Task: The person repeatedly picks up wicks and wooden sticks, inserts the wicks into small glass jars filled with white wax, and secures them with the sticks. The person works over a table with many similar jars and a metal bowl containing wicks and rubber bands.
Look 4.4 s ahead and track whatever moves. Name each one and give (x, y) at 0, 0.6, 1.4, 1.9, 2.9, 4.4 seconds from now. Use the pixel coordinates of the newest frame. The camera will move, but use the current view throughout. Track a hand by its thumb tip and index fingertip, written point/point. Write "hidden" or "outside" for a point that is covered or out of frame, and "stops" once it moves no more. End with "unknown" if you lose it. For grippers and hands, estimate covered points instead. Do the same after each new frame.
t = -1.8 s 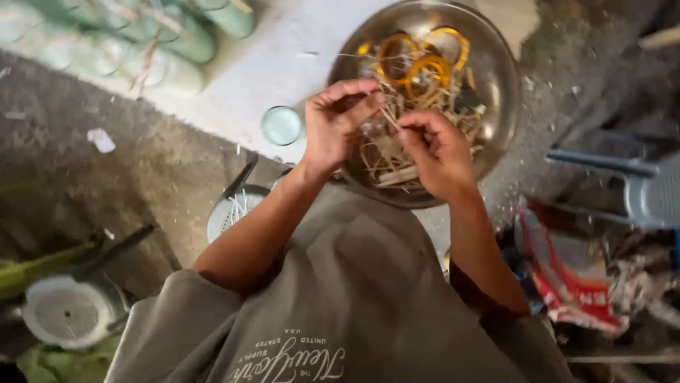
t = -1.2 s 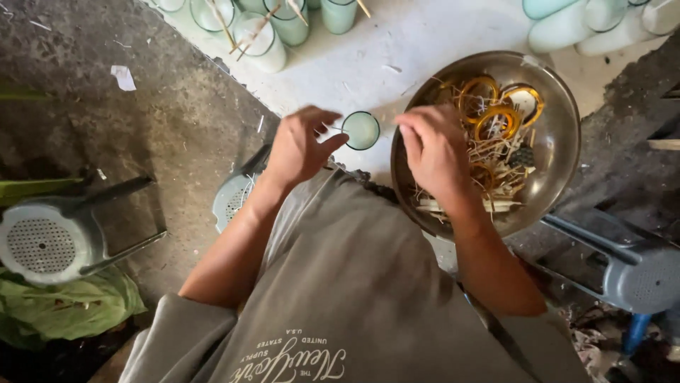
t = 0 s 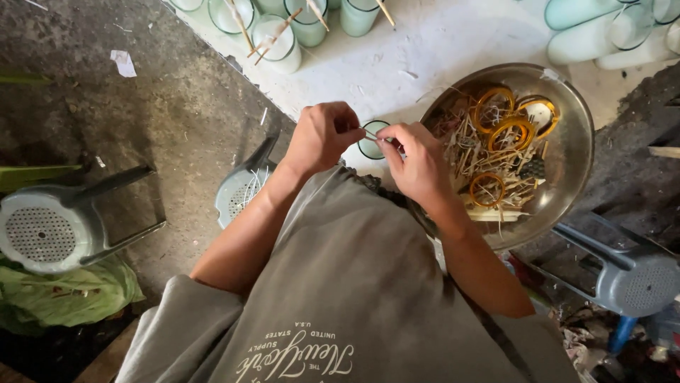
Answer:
greenish glass jar of wax: (375, 139) (359, 89) (356, 45) stops
thin wooden stick: (374, 136) (358, 85) hidden hidden (360, 39) (360, 39)
thin wooden stick: hidden hidden hidden hidden (548, 164) (548, 207)
left hand: (360, 134)/(359, 129) (353, 132)/(332, 122) (469, 20)/(453, 3) outside (503, 194)/(505, 166) (508, 186)/(529, 186)
right hand: (384, 140)/(383, 138) (345, 104)/(364, 50) (470, 111)/(511, 104) (537, 195)/(548, 196) (556, 171)/(564, 164) (539, 216)/(551, 207)

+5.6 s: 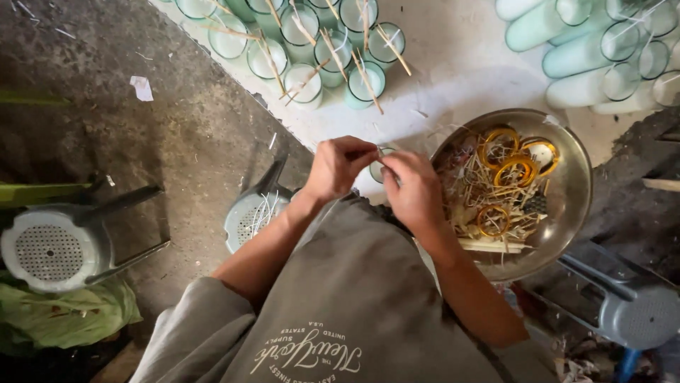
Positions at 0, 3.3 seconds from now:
left hand: (376, 155)/(377, 148) outside

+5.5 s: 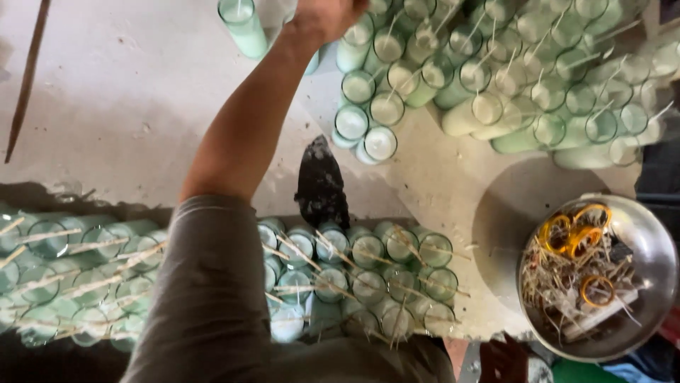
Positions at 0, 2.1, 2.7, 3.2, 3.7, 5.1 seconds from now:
metal bowl of sticks and wicks: (598, 277) (589, 253) (604, 257) stops
wax-coated wooden stick: hidden hidden hidden hidden outside (605, 337)
left hand: (372, 25)/(373, 13) (522, 191)/(515, 198) (529, 352)/(525, 358) (543, 367)/(533, 356) (624, 366)/(636, 356) (572, 353)/(552, 341)
right hand: (479, 344)/(503, 335) (659, 284)/(662, 276) (639, 226)/(643, 222) (604, 225)/(603, 217) outside (608, 334)/(606, 329)

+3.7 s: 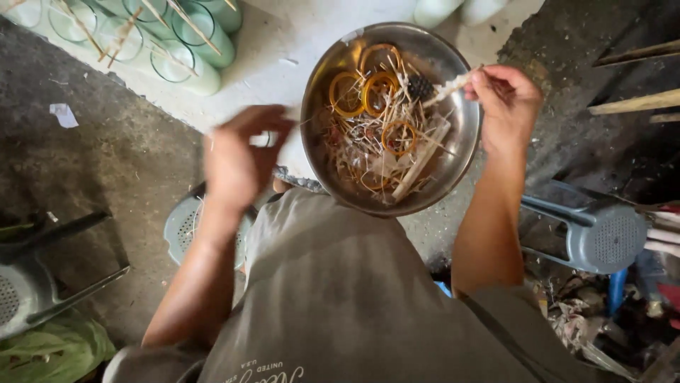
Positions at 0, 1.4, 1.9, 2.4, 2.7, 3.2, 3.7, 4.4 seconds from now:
clear glass jar of white wax: (261, 135) (261, 135) (261, 135) (261, 135) (261, 135) (261, 135) (275, 22) (250, 16)
wax-coated wooden stick: (448, 88) (312, 134) (263, 136) (238, 134) (229, 132) (232, 133) (262, 10) (236, 3)
left hand: (288, 133)/(295, 115) (269, 134)/(254, 112) (236, 115)/(231, 114) (224, 129)/(225, 121) (222, 131)/(224, 120) (215, 131)/(200, 126) outside outside
right hand: (472, 78)/(479, 72) (320, 136)/(315, 122) (277, 144)/(273, 134) (241, 138)/(239, 131) (228, 118)/(229, 116) (237, 163)/(224, 105) (257, 44)/outside (236, 40)/outside

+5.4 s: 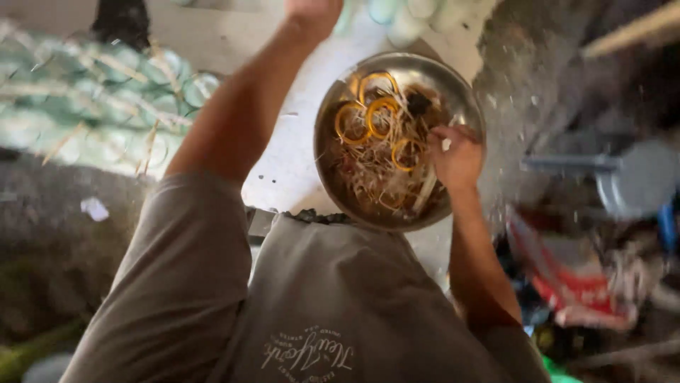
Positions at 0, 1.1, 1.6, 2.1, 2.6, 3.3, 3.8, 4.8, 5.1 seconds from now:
thin wooden stick: hidden hidden hidden hidden (462, 136) (405, 116) (360, 100) (315, 65) (312, 67)
right hand: (425, 135)/(430, 129) (471, 138)/(479, 130) (442, 149)/(445, 143) (434, 146)/(434, 139) (450, 158)/(448, 151) (453, 151)/(453, 146) (376, 117)/(369, 112) (326, 72)/(315, 70) (314, 73)/(315, 66)

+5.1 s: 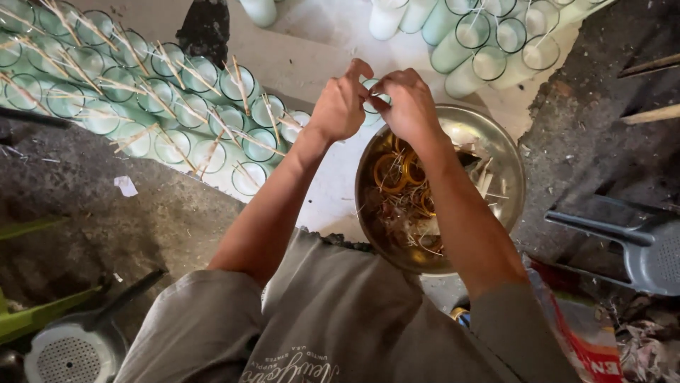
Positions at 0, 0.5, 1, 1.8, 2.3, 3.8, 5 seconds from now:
greenish glass jar of wax: (373, 100) (373, 100) (363, 153) (299, 171) (285, 168) stops
thin wooden stick: (372, 96) (372, 92) (368, 145) (302, 159) (286, 165) stops
left hand: (349, 103)/(369, 79) (323, 106)/(333, 94) (228, 104)/(232, 105) (232, 237)/(237, 227) (279, 207)/(274, 189) (242, 124)/(248, 144) (316, 99)/(312, 98)
right hand: (371, 100)/(373, 93) (365, 112)/(378, 100) (359, 173)/(367, 170) (304, 183)/(302, 186) (290, 184)/(290, 183) (257, 140)/(252, 142) (451, 174)/(451, 170)

